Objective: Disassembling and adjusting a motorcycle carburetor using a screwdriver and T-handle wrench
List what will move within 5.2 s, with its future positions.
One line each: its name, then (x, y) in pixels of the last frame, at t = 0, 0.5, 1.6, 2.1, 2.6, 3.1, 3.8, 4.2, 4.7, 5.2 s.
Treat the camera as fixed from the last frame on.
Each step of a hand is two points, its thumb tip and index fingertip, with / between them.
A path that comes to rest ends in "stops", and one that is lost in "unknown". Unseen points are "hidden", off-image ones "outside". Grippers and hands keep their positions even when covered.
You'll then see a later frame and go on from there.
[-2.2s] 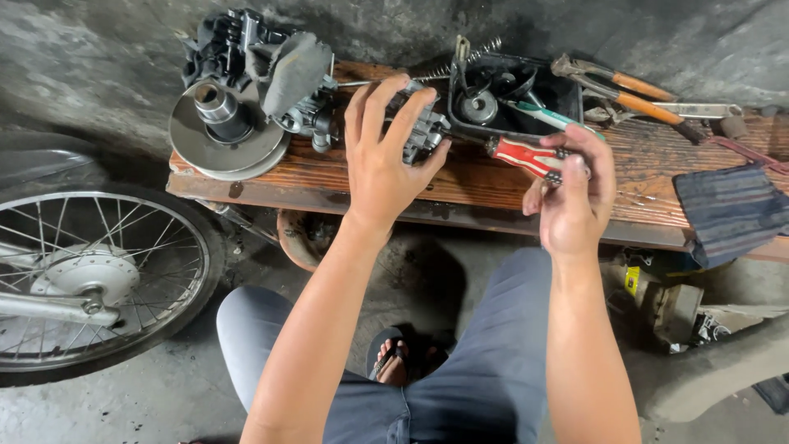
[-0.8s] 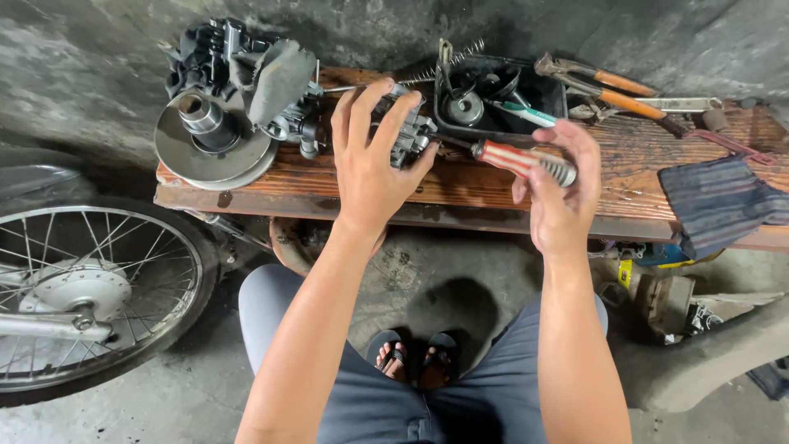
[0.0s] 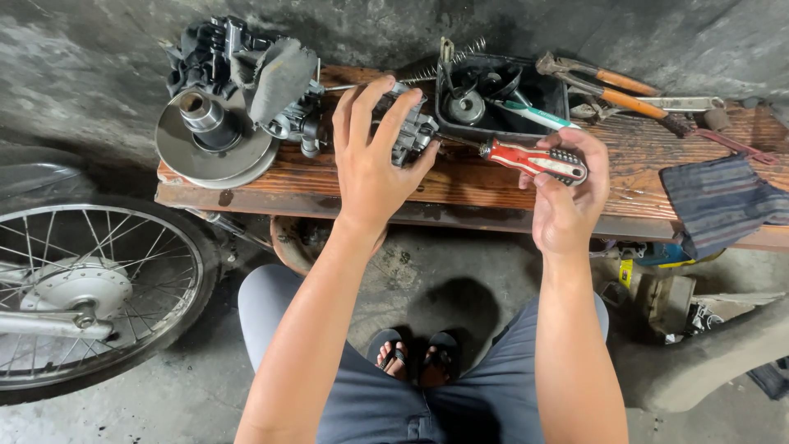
screwdriver with stars-and-stripes handle: (513, 155) (517, 156) (542, 159) (562, 172) (551, 168) (538, 167) stops
left hand: (429, 130)/(416, 97) (430, 130)/(415, 96) (432, 126)/(417, 94) (432, 129)/(418, 96) (429, 129)/(417, 97) (393, 142)/(412, 98) (394, 145)/(415, 100) (397, 149)/(416, 101) (385, 132)/(415, 105) (357, 120)/(388, 97)
right hand: (540, 173)/(564, 138) (547, 176)/(569, 142) (570, 177)/(591, 157) (581, 181)/(600, 170) (569, 181)/(579, 170) (529, 177)/(535, 173) (418, 153)/(436, 124) (423, 155)/(436, 130) (416, 157)/(438, 138) (413, 169)/(426, 143)

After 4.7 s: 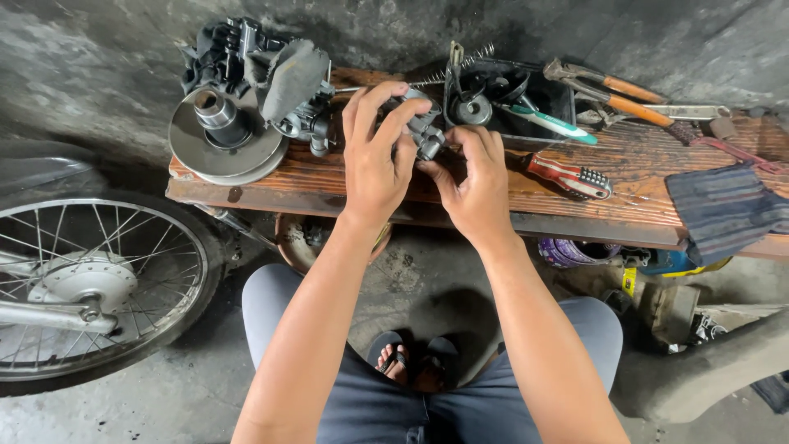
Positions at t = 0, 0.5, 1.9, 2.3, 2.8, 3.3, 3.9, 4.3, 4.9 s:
screwdriver with stars-and-stripes handle: (546, 169) (546, 169) (555, 170) (537, 168) (505, 176) (502, 180) (500, 176) (500, 178) (491, 182)
silver carburetor body: (412, 126) (404, 132) stops
left hand: (393, 132)/(424, 106) (367, 119)/(397, 98) (410, 122)/(398, 92) (411, 123)/(400, 92) (412, 125)/(401, 96) (410, 123)/(395, 85) (408, 122)/(393, 89) (407, 121)/(394, 89) (411, 128)/(404, 97)
right hand: (423, 158)/(445, 139) (420, 169)/(434, 144) (572, 174)/(591, 170) (561, 174)/(572, 169) (528, 186)/(543, 177) (523, 186)/(542, 184) (526, 179)/(542, 185) (512, 189)/(543, 184) (499, 192)/(519, 189)

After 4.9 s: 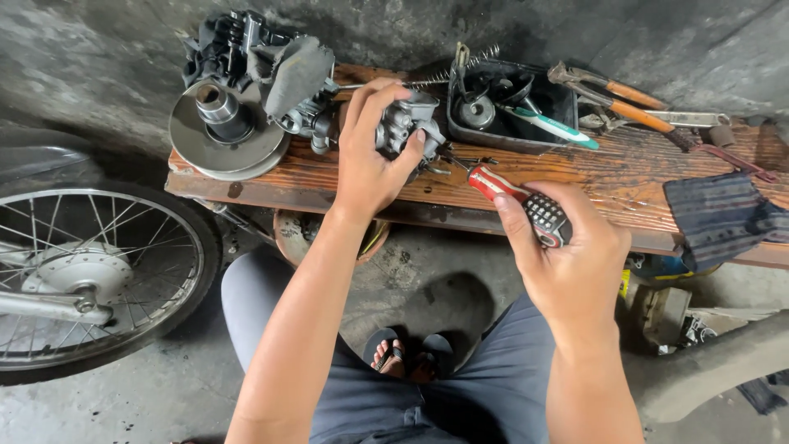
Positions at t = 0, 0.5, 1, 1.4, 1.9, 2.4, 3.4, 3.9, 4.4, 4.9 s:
screwdriver with stars-and-stripes handle: (498, 189) (493, 187) (501, 203) (506, 199) stops
right hand: (505, 198)/(525, 196) (499, 217)/(502, 185) (494, 221)/(521, 171) (516, 217)/(540, 169) (514, 208)/(558, 168) (524, 209)/(551, 178) (533, 205)/(569, 163) (524, 230)/(564, 163) (508, 210)/(569, 166) (524, 208)/(564, 176)

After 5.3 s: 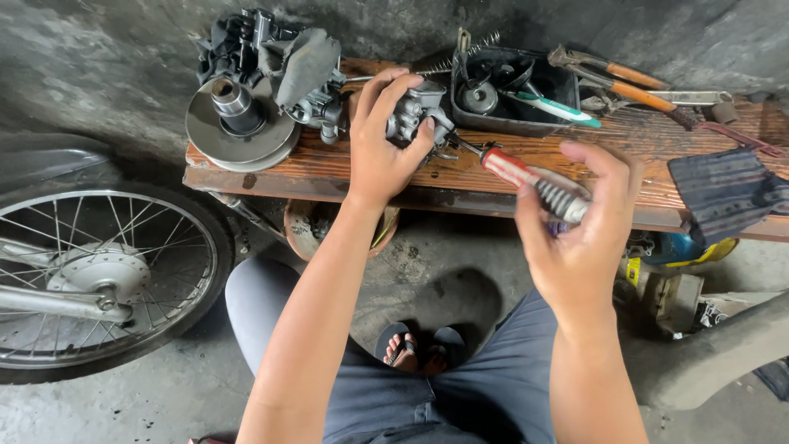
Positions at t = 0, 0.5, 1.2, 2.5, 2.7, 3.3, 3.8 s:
screwdriver with stars-and-stripes handle: (515, 171) (519, 170) (524, 177) (539, 159) (540, 157) (544, 153) (551, 153)
right hand: (532, 184)/(567, 152) (517, 185)/(564, 145) (536, 181)/(565, 150) (565, 159)/(576, 155) (566, 154)/(575, 154) (574, 150)/(585, 154) (582, 151)/(591, 157)

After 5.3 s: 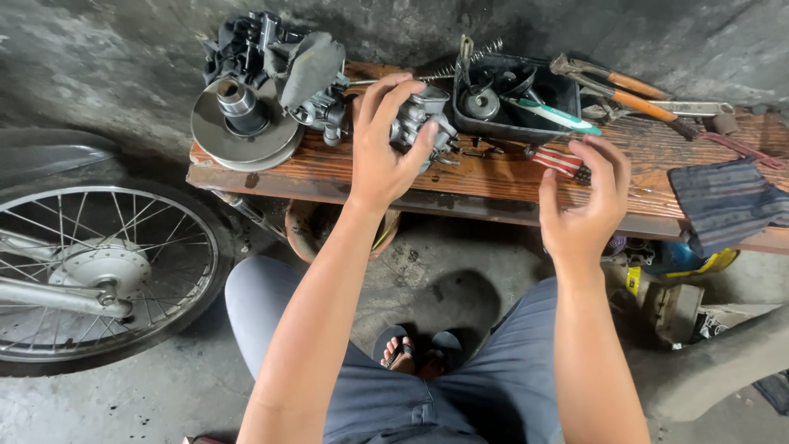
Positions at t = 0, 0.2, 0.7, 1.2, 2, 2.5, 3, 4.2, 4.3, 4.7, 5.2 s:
small silver carburetor cover: (445, 131) (444, 134) (441, 136) (498, 114) (512, 115) stops
left hand: (433, 121)/(424, 89) (405, 113)/(424, 91) (402, 111)/(424, 91) (394, 107)/(418, 87) (394, 109)/(417, 86) (443, 132)/(421, 86) (442, 170)/(426, 88) (439, 161)/(403, 89) (440, 160)/(402, 88) (438, 162)/(403, 89) (442, 164)/(409, 90)
right hand: (557, 166)/(570, 146) (501, 166)/(521, 140) (429, 154)/(450, 123) (482, 127)/(510, 105) (628, 157)/(629, 147) (616, 166)/(616, 160) (610, 166)/(607, 163) (610, 171)/(600, 167) (610, 171)/(600, 168) (611, 167)/(605, 165) (552, 93)/(547, 88)

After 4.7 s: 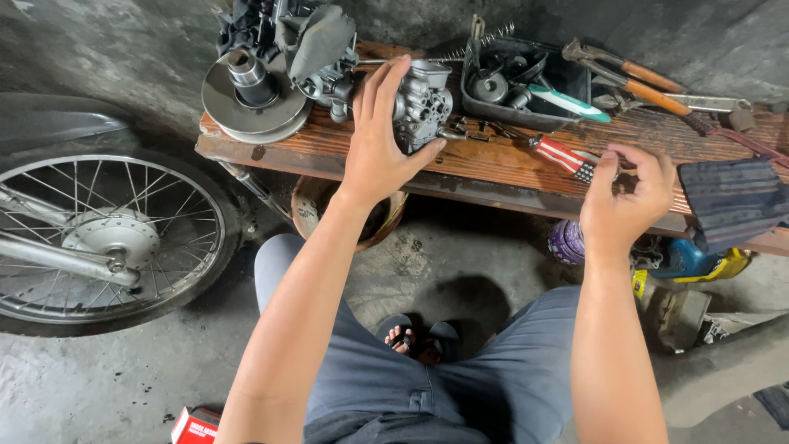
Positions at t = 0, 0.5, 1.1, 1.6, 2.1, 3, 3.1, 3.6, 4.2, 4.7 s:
steel T-handle wrench: (374, 62) (374, 62) (365, 49) (359, 3) outside (521, 141) (522, 142) (520, 138) (526, 138) (528, 134)
left hand: (441, 141)/(408, 63) (444, 144)/(414, 65) (438, 140)/(410, 63) (434, 136)/(408, 61) (434, 135)/(403, 65) (441, 139)/(407, 68) (442, 139)/(407, 68) (442, 140)/(410, 70) (437, 143)/(421, 80) (439, 143)/(425, 80)
right hand: (616, 154)/(610, 151) (556, 69)/(552, 64) (393, 50)/(394, 49) (395, 43)/(384, 41) outside (559, 146)/(557, 144) (559, 146)/(557, 144) (558, 144)/(555, 142) (554, 142)/(555, 142) (556, 137)/(559, 138)

